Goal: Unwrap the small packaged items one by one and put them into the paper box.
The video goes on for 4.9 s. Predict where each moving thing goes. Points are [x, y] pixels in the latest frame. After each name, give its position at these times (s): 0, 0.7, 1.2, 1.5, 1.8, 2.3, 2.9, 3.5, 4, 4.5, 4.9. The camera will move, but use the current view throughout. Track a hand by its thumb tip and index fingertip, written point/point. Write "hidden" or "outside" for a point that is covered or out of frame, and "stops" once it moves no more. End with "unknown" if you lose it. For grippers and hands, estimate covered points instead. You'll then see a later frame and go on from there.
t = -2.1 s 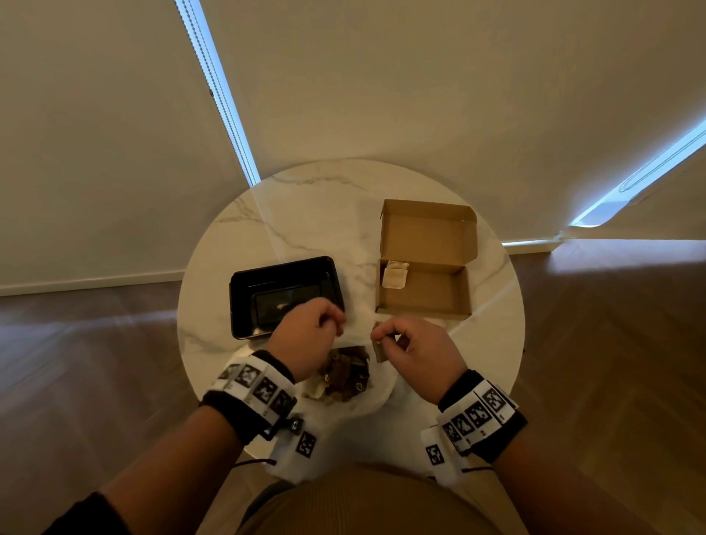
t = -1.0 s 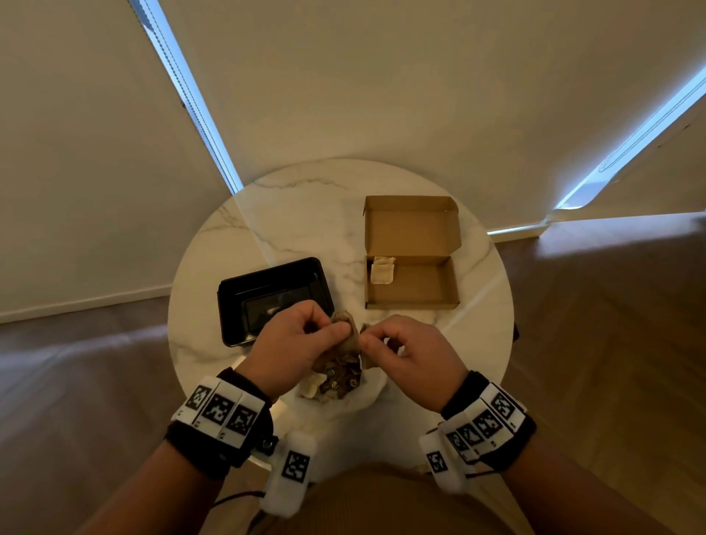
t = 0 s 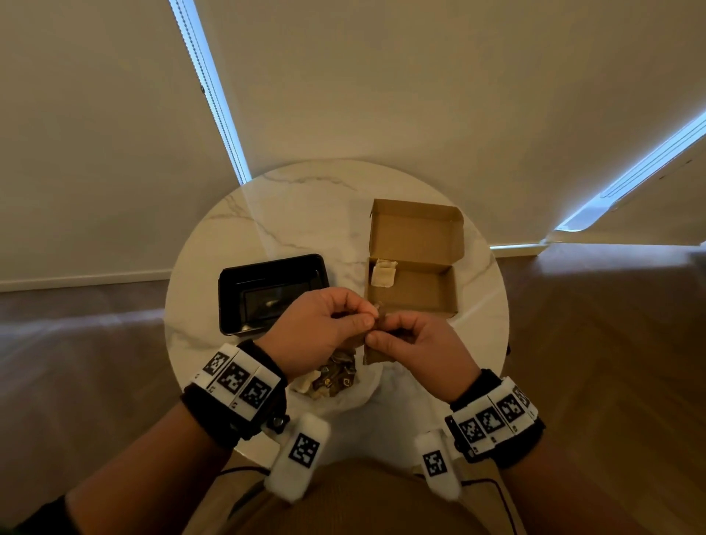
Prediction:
brown tea bags: [373, 342] [378, 343] [402, 329] [414, 315] [402, 313] [387, 316] [399, 316] [405, 311] [383, 328] [399, 318] [393, 307]
left hand: [365, 320]/[370, 320] [368, 320]/[365, 308] [370, 343]/[389, 323] [369, 327]/[375, 343] [392, 347]/[388, 359] [373, 336]/[391, 333] [385, 313]/[389, 319] [403, 325]/[406, 333] [395, 309]/[384, 309] [380, 290]/[368, 286] [393, 284]/[383, 283]
right hand: [373, 336]/[369, 330] [373, 335]/[366, 341] [398, 314]/[381, 323] [416, 298]/[402, 311] [404, 302]/[403, 319] [388, 321]/[395, 329] [401, 299]/[395, 306] [402, 310]/[411, 319] [389, 317]/[390, 319] [408, 305]/[418, 279] [400, 291]/[406, 276]

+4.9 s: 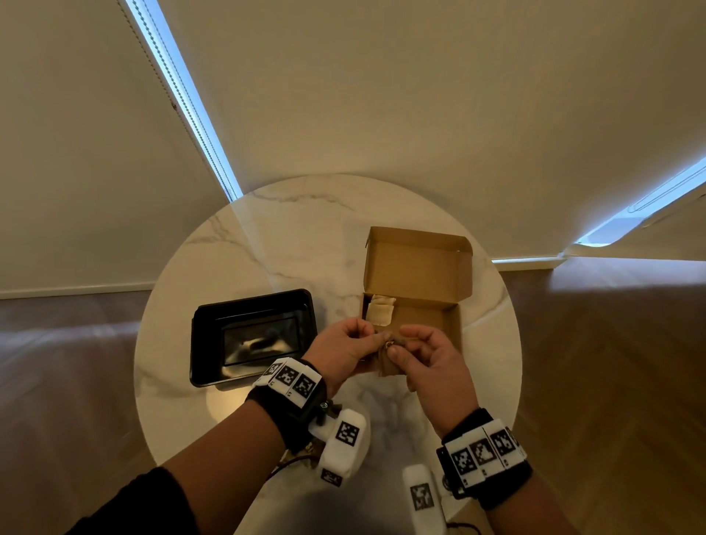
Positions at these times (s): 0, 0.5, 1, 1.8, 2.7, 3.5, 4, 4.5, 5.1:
brown tea bags: [389, 355] [389, 342] [397, 320] [402, 304] stops
cream tea bag: hidden hidden hidden hidden hidden [324, 434] [319, 406] [309, 390] [272, 419]
left hand: [387, 339]/[374, 339] [382, 325]/[392, 322] [386, 303]/[382, 294] [294, 403]/[297, 396] [257, 439]/[260, 417] [278, 437]/[285, 407] [300, 411]/[297, 409] [293, 399]/[291, 407] [262, 430]/[256, 426]
right hand: [394, 351]/[402, 333] [395, 328]/[387, 316] [404, 311]/[404, 308] [414, 306]/[418, 299] [275, 447]/[279, 436] [335, 428]/[334, 434] [336, 397]/[334, 398] [319, 373]/[314, 370] [283, 395]/[265, 403]

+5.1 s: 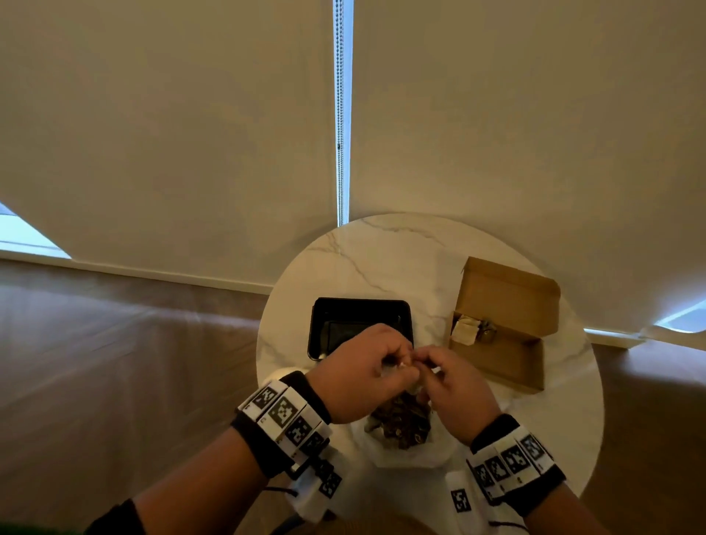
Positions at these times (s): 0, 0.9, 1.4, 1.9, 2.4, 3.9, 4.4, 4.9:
cream tea bag: [414, 373] [409, 390] [419, 388] [427, 372] [422, 402] [465, 329] stops
left hand: [417, 372]/[410, 370] [415, 358]/[411, 359] [408, 354]/[408, 352] [401, 382]/[404, 376] [418, 375]/[415, 371] [386, 432]/[381, 423] [378, 424]/[377, 415] [378, 414]/[371, 404]
right hand: [414, 363]/[402, 364] [415, 393]/[411, 391] [425, 392]/[422, 392] [433, 381]/[429, 378] [416, 422]/[422, 391] [472, 327]/[472, 332] [471, 327]/[477, 322] [384, 407]/[383, 404]

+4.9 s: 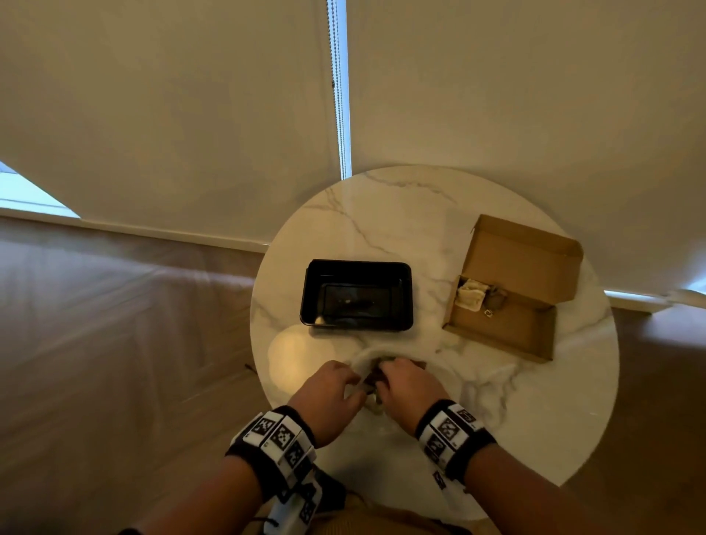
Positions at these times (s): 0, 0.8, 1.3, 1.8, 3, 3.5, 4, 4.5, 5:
brown tea bags: hidden [406, 370] [418, 349] [422, 333] [421, 334] [418, 346] [430, 365] [459, 387] [472, 388]
left hand: [367, 385]/[362, 374] [358, 383]/[354, 362] [416, 359]/[414, 362] [409, 312]/[415, 326] [418, 347]/[416, 347] [421, 354]/[413, 335] [431, 369]/[421, 357] [406, 379]/[408, 370] [418, 379]/[421, 377]
right hand: [375, 377]/[375, 372] [417, 372]/[405, 371] [428, 363]/[429, 359] [428, 339]/[421, 333] [428, 346]/[420, 343] [424, 359]/[420, 352] [428, 380]/[426, 376] [458, 397]/[460, 396] [468, 396]/[474, 397]

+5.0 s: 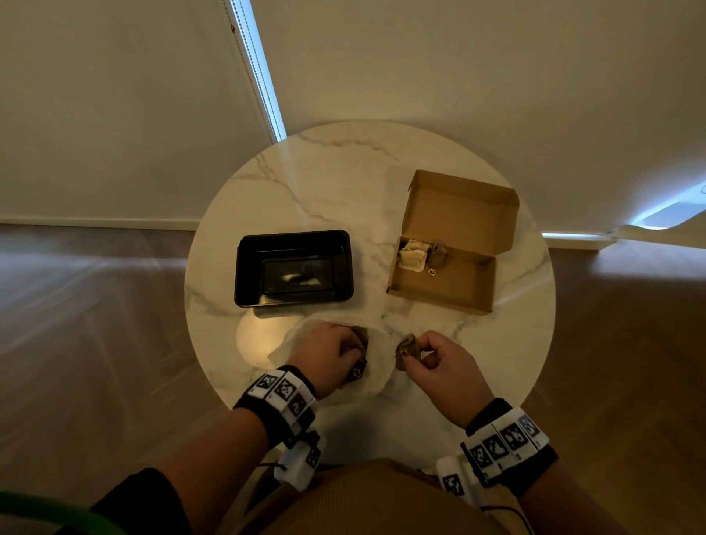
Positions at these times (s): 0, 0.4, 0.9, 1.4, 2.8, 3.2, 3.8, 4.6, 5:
brown tea bags: [406, 352] [394, 332] [376, 320] [362, 325] [372, 281] [367, 304] [357, 303] [381, 316] [399, 313]
left hand: [357, 348]/[362, 345] [353, 328]/[360, 328] [367, 332]/[366, 311] [368, 319]/[368, 277] [361, 326]/[370, 316] [360, 292]/[364, 280] [353, 288]/[348, 290] [380, 302]/[382, 294] [397, 310]/[393, 279]
right hand: [403, 360]/[407, 360] [392, 337]/[408, 331] [384, 321]/[374, 317] [371, 321]/[363, 320] [377, 275]/[381, 288] [370, 294]/[365, 300] [368, 301]/[362, 300] [397, 306]/[390, 294] [402, 318]/[401, 305]

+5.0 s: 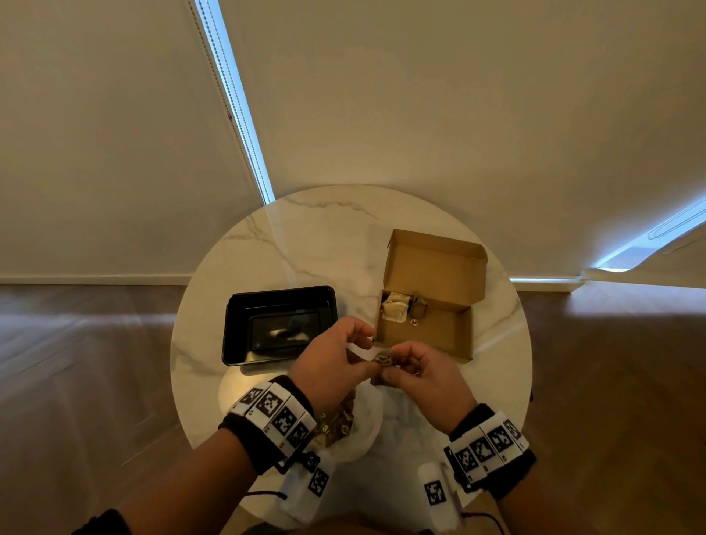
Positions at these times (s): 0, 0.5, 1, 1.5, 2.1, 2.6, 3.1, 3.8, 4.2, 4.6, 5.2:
brown tea bags: [383, 365] [434, 308] [424, 303] stops
brown tea bag: hidden hidden hidden hidden hidden [311, 402] [336, 405] [317, 397] [324, 371] [308, 344] [316, 364]
left hand: [381, 363]/[376, 333] [310, 400]/[309, 384] [303, 416]/[301, 402] [298, 402]/[298, 398] [279, 420]/[291, 394] [274, 418]/[285, 388] [338, 414]/[347, 390] [318, 392]/[323, 385] [315, 368]/[322, 363] [305, 342]/[299, 341] [311, 367]/[314, 357]
right hand: [386, 370]/[384, 358] [436, 305]/[442, 301] [429, 303]/[430, 298] [422, 300]/[423, 301] [312, 398]/[314, 393] [320, 399]/[317, 395] [346, 400]/[336, 410] [331, 370]/[326, 384] [328, 373]/[315, 382] [321, 402]/[306, 401] [320, 373]/[311, 387]

